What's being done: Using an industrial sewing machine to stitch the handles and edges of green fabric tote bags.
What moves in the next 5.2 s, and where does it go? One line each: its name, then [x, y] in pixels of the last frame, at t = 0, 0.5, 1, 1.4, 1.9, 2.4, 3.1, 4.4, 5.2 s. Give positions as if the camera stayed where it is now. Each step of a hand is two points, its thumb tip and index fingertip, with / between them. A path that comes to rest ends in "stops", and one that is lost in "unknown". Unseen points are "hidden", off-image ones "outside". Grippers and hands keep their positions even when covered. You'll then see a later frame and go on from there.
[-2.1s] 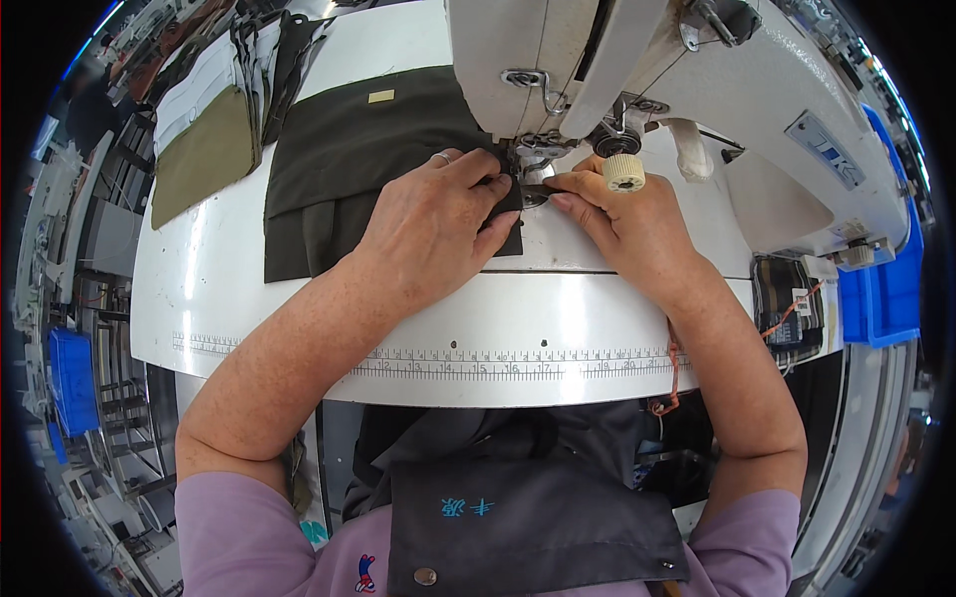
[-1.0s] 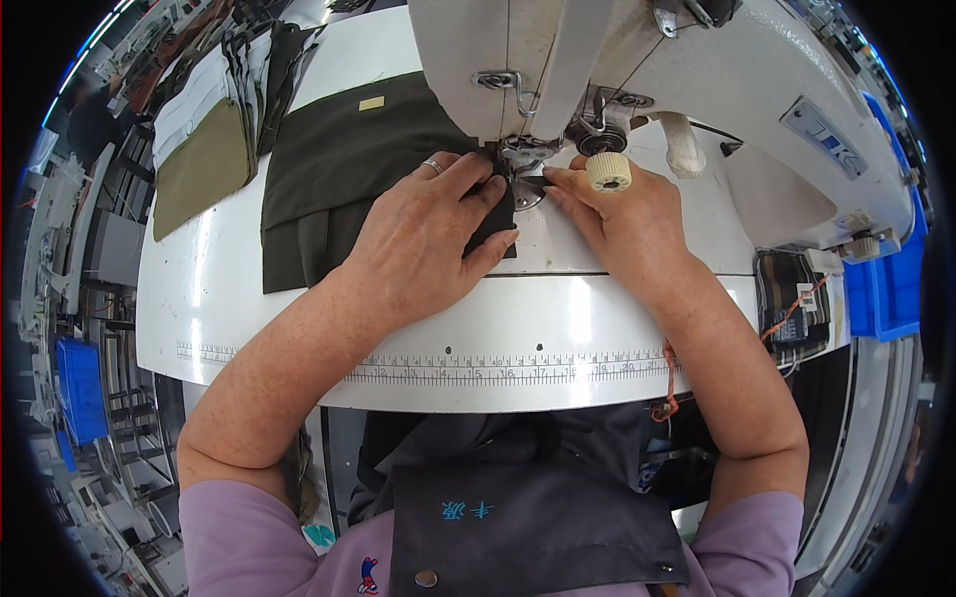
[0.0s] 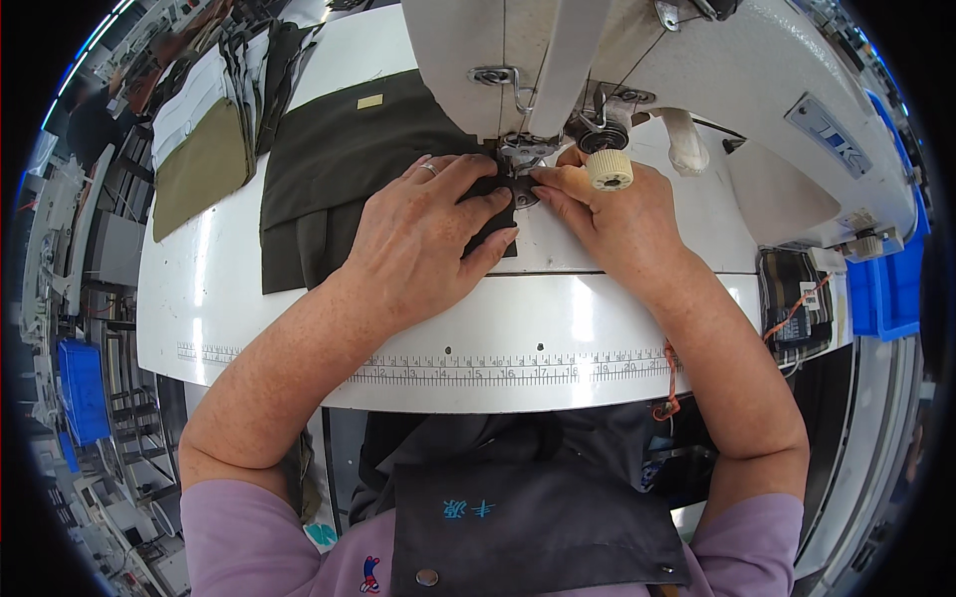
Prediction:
dark green tote bag panel with handle: [373, 179] [371, 177] [372, 172] [370, 172] [371, 167] [371, 164] [377, 166] [362, 323] [376, 378]
black thread snips on orange cord: hidden hidden hidden hidden hidden hidden hidden [609, 180] [598, 234]
left hand: [497, 230]/[498, 196] [497, 232]/[498, 198] [499, 226]/[499, 194] [500, 223]/[496, 188] [494, 219]/[490, 182] [495, 215]/[492, 181] [492, 233]/[490, 195] [397, 449]/[378, 380] [337, 460]/[329, 428]
right hand: [542, 195]/[552, 183] [543, 201]/[557, 197] [550, 198]/[556, 190] [551, 202]/[563, 191] [543, 204]/[557, 196] [571, 190]/[586, 170] [596, 138]/[583, 130] [581, 185]/[598, 157] [467, 444]/[468, 435]

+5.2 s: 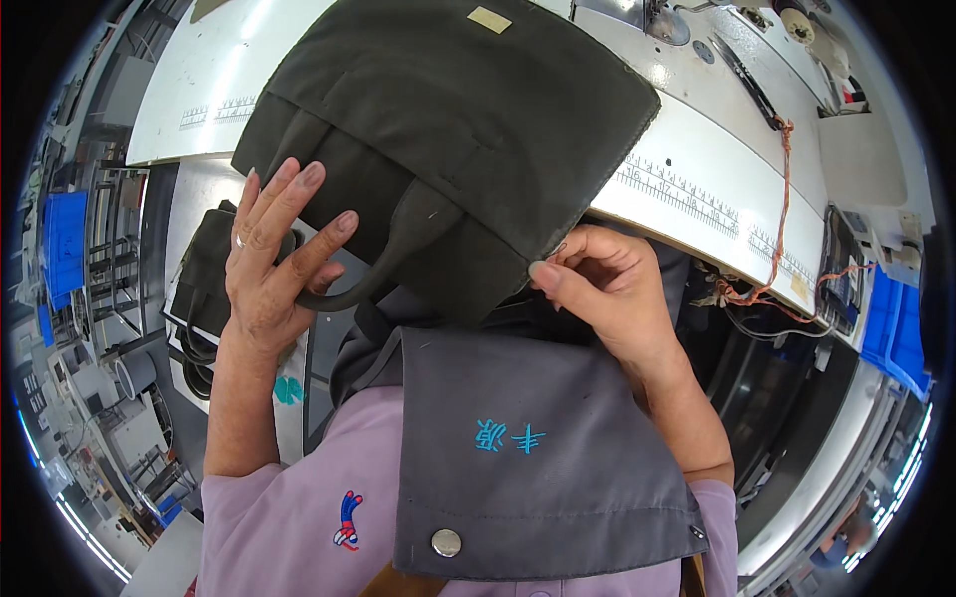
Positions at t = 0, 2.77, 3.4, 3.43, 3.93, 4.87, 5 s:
dark green tote bag panel with handle: [445, 157] [551, 144] [538, 129] [537, 130] [548, 122] [532, 131] [529, 135]
left hand: [351, 264]/[355, 217] outside outside outside outside outside/[506, 8] outside
right hand: [536, 266]/[534, 259] outside [629, 2]/[609, 6] [626, 4]/[607, 7] [595, 36]/outside [578, 25]/[584, 18] [570, 27]/[582, 16]

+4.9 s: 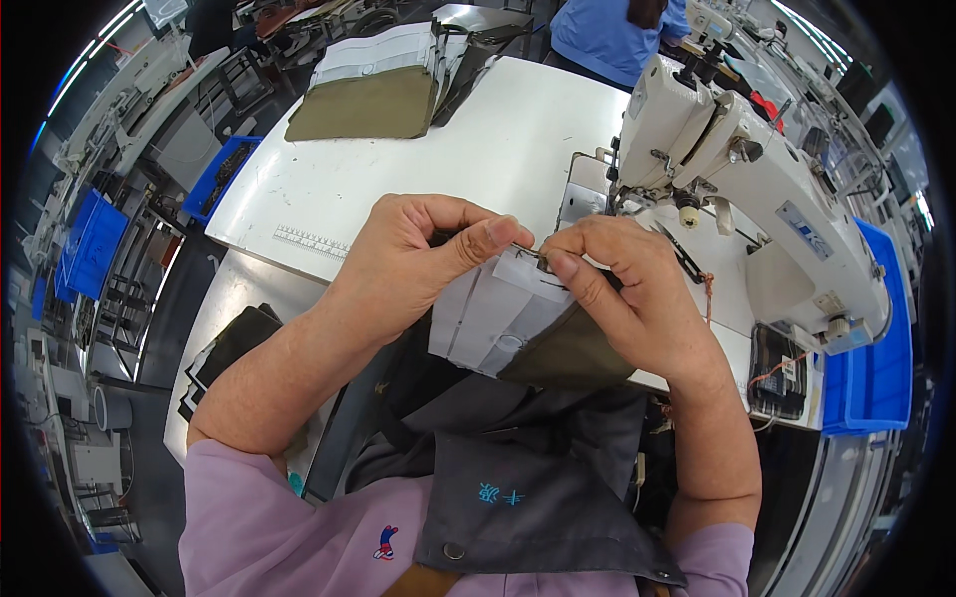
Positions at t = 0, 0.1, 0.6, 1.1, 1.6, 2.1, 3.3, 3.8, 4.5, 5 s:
dark green tote bag panel with handle: [526, 321] [525, 324] [525, 294] [136, 340] [383, 312] [298, 374] [299, 358] stops
dark green tote bag panel with handle: [366, 85] [366, 85] [366, 85] [366, 85] [366, 85] [366, 85] [366, 85] [361, 87] [364, 94] [391, 89]
left hand: [517, 229]/[520, 251] [518, 224]/[522, 247] [397, 300]/[408, 250] [156, 234]/[196, 153] [297, 384]/[283, 344] [178, 346]/[191, 380] [304, 241]/[299, 219] [434, 80]/[407, 59] [432, 65]/[408, 68] [391, 62]/[405, 66]
right hand: [550, 270]/[555, 260] [546, 274]/[552, 263] [624, 229]/[625, 241] unknown

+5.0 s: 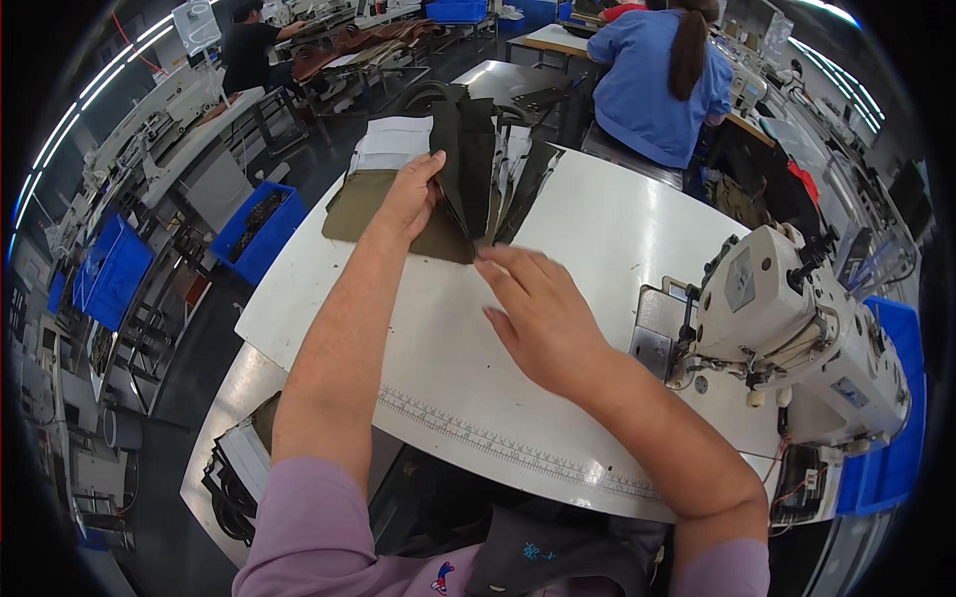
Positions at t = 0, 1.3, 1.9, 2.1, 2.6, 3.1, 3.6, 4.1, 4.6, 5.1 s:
dark green tote bag panel with handle: [441, 179] [558, 464] [572, 458] [505, 434] [526, 424] [523, 421] [525, 423] [549, 407] [559, 392] [548, 410]
left hand: [442, 149]/[457, 154] [557, 568]/[544, 560] [449, 422]/[493, 381] [418, 338]/[431, 336] [596, 426]/[597, 406] [606, 429]/[592, 421] [603, 428]/[595, 426] [633, 371]/[623, 367] [645, 377]/[646, 360] [631, 410]/[636, 397]
right hand: [500, 309]/[487, 267] [669, 395]/[650, 389] [720, 424]/[698, 434] [699, 428]/[682, 434] [658, 438]/[655, 424] [645, 431]/[637, 424] [645, 435]/[639, 423] [653, 426]/[659, 397] [656, 415]/[670, 375] [666, 411]/[658, 391]

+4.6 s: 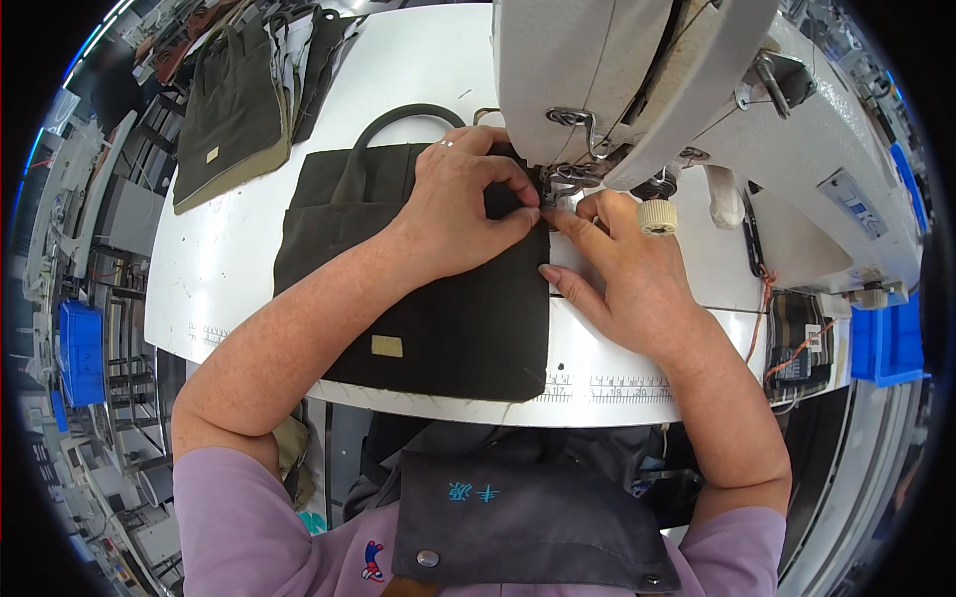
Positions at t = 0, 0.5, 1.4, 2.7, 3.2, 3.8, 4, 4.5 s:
dark green tote bag panel with handle: [415, 273] [403, 299] [403, 296] [412, 278] [414, 263] [413, 255] stops
left hand: [524, 225]/[519, 203] [508, 274]/[506, 256] [503, 250]/[497, 239] [513, 270]/[523, 220] [520, 247]/[530, 201] [519, 235]/[528, 192] stops
right hand: [550, 272]/[554, 214] [565, 265]/[543, 239] [561, 275]/[541, 257] [555, 274]/[545, 228] [562, 259]/[562, 207] [563, 253]/[562, 203] [563, 252]/[565, 201] [585, 225]/[586, 208]

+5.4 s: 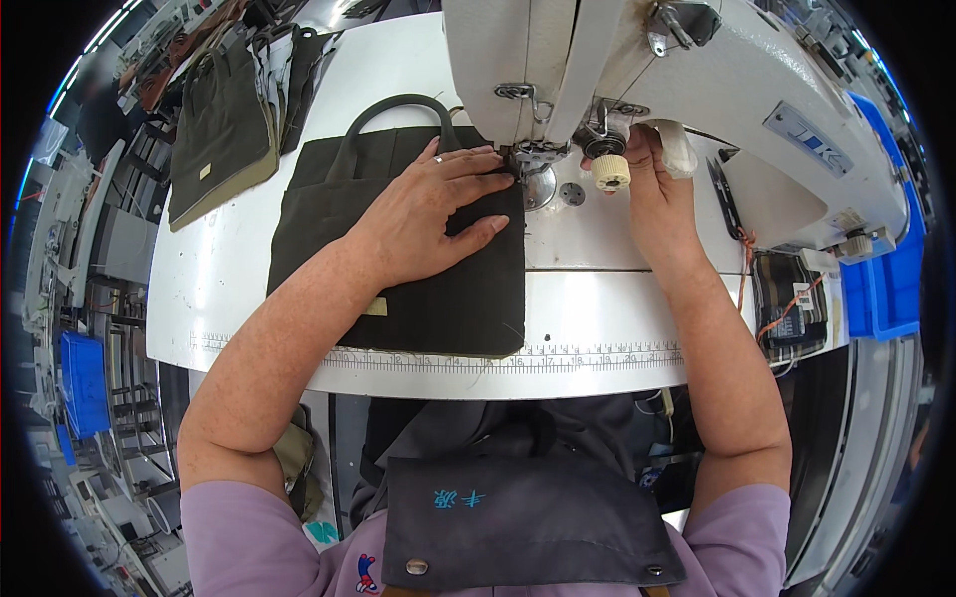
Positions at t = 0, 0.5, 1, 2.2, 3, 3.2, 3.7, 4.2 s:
left hand: [496, 223]/[505, 180] [489, 217]/[507, 180] [515, 272]/[496, 241] [487, 231]/[490, 215] [507, 200]/[502, 183] [505, 222]/[504, 209] [493, 271]/[512, 228] [489, 280]/[511, 234]
right hand: [618, 125]/[594, 140] [577, 163]/[569, 170] [540, 232]/[536, 210] [532, 251]/[533, 240] [536, 240]/[527, 228] [543, 254]/[538, 246] [562, 249]/[553, 233] [555, 253]/[536, 236]

